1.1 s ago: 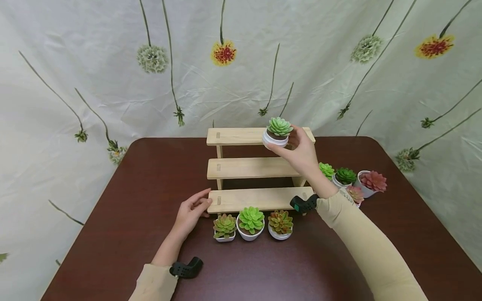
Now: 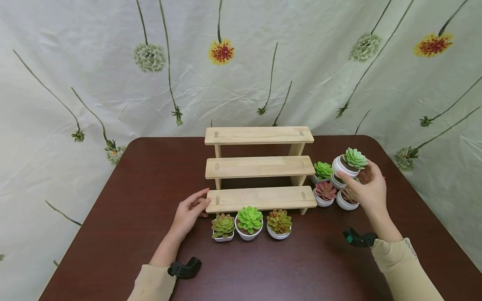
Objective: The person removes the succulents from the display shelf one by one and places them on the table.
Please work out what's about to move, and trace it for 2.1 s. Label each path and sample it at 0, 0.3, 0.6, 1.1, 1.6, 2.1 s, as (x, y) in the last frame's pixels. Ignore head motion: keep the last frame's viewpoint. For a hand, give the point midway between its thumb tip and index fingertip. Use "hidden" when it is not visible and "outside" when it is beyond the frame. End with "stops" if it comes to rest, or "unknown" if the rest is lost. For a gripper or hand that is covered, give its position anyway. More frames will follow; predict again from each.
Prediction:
pale green succulent in a round white pot: (349, 165) (365, 174) (377, 183) (384, 200) (377, 210) (372, 214)
right hand: (339, 164) (355, 174) (367, 185) (374, 201) (367, 212) (362, 215)

